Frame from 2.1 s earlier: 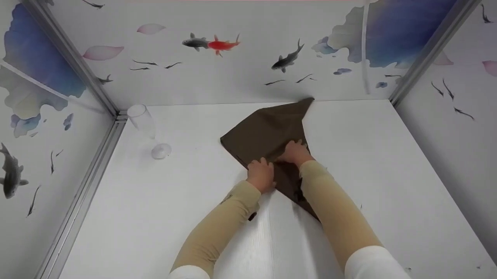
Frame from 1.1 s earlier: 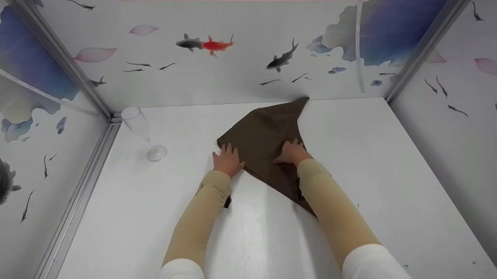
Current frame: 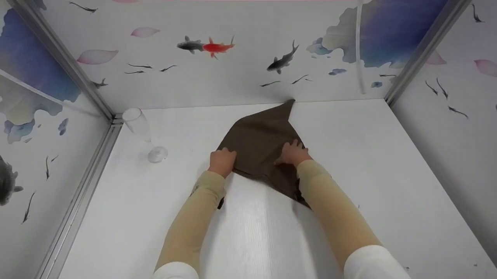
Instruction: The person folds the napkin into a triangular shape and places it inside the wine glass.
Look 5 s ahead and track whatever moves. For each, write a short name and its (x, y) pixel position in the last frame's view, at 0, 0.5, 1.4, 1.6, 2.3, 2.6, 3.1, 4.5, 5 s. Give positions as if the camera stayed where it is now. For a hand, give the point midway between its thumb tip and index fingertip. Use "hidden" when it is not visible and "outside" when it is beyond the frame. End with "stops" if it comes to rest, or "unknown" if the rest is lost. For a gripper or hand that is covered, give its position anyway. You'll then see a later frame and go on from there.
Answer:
left hand: (234, 160) (231, 163) (234, 176) (235, 178) (238, 184) (241, 187) (245, 189) (255, 193) (250, 188)
right hand: (285, 154) (281, 156) (280, 156) (280, 158) (279, 151) (279, 152) (274, 162) unknown

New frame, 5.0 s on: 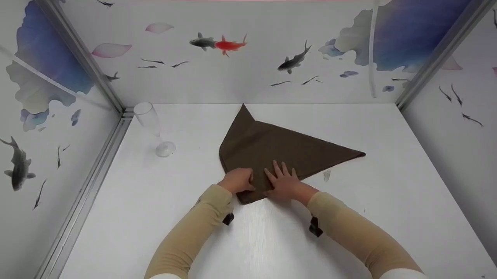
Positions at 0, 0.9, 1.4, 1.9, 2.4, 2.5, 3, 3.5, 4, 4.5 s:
brown cloth napkin: (269, 154) (270, 157) (270, 158) (271, 160) (272, 161) (273, 161) (275, 161) (275, 162) (274, 162) (269, 162)
left hand: (256, 187) (249, 170) (240, 156) (235, 150) (236, 156) (236, 156) (231, 157) (226, 159) (223, 159) unknown

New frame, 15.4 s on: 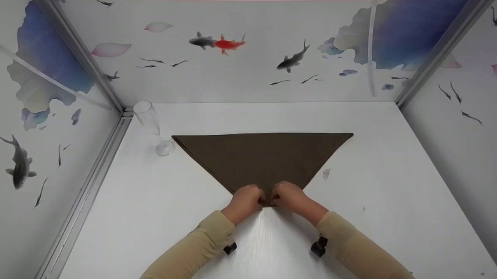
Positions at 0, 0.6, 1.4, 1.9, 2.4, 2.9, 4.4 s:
left hand: (266, 204) (266, 200) (265, 199) (261, 200) (263, 197) (263, 193) (260, 193)
right hand: (276, 203) (275, 202) (276, 199) (276, 197) (277, 195) stops

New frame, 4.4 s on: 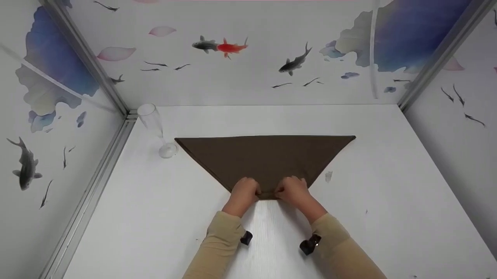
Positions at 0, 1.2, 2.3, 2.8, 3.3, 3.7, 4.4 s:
left hand: (262, 196) (261, 192) (259, 191) (260, 189) stops
right hand: (280, 195) (281, 193) (281, 190) (283, 190) (282, 187) stops

